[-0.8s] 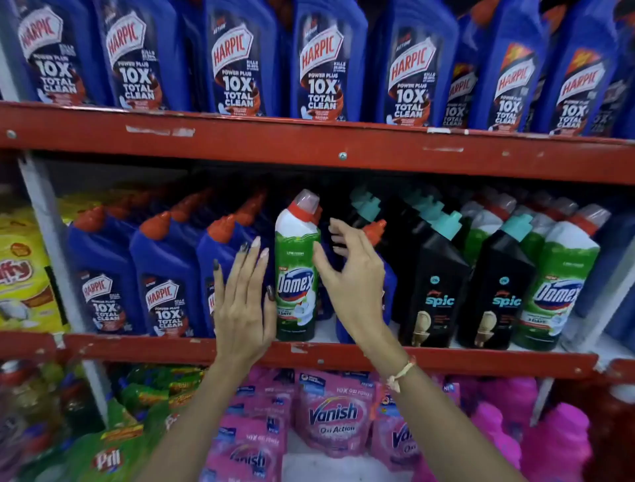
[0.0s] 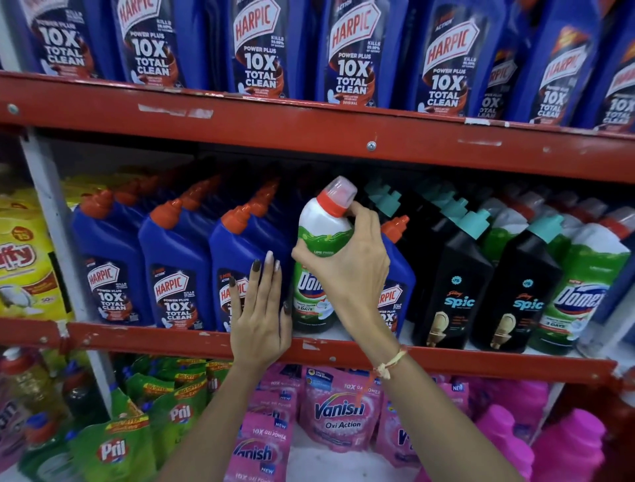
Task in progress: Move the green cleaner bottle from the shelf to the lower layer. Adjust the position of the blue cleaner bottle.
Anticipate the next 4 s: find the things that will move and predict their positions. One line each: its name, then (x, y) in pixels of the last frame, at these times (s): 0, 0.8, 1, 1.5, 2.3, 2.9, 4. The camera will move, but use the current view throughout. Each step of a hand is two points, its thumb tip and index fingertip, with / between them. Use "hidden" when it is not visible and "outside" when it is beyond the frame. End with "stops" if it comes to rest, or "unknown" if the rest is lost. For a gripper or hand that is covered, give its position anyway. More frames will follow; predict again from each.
green Domex cleaner bottle: (319, 260) (364, 397) (364, 436) (360, 456) (395, 422) stops
blue Harpic cleaner bottle: (393, 283) (393, 283) (393, 283) (393, 283) (393, 283) (385, 283) (332, 277)
left hand: (282, 297)/(270, 260) (286, 297)/(272, 261) (308, 307)/(284, 271) (304, 306)/(282, 271) stops
right hand: (298, 241)/(341, 205) (336, 381)/(378, 347) (333, 420)/(371, 384) (339, 448)/(371, 417) (393, 270)/(413, 253) (378, 224)/(394, 222) (320, 211)/(330, 222)

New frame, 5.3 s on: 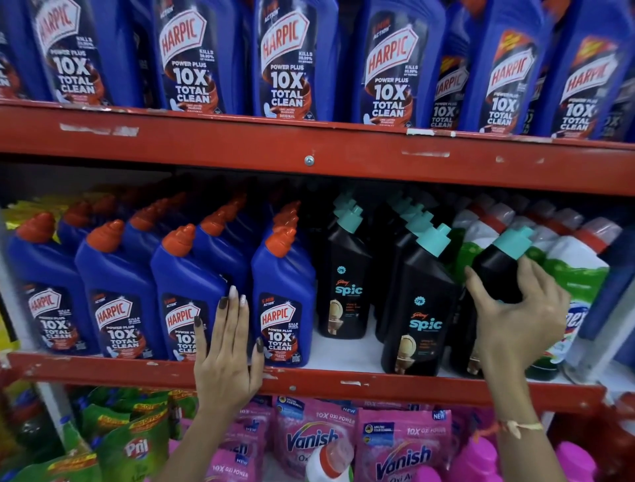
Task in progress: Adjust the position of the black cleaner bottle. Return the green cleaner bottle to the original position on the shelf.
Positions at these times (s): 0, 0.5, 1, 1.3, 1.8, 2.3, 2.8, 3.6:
green Domex cleaner bottle: (329, 469) (329, 469) (329, 469) (329, 469) (329, 469) outside (363, 451) (509, 300)
black Spic cleaner bottle: (494, 298) (401, 280) (344, 284) (344, 291) (352, 296) stops
left hand: (256, 332)/(237, 295) (256, 333)/(235, 296) (255, 333)/(236, 296) (256, 332)/(237, 296) (294, 342)/(282, 301) (309, 338)/(292, 299) (309, 342)/(293, 302) (313, 338)/(296, 297)
right hand: (472, 268)/(520, 259) (378, 237)/(429, 223) (325, 246)/(365, 237) (325, 257)/(363, 252) (344, 321)/(377, 297) outside/(343, 465) (338, 442)/(379, 405) (482, 269)/(522, 261)

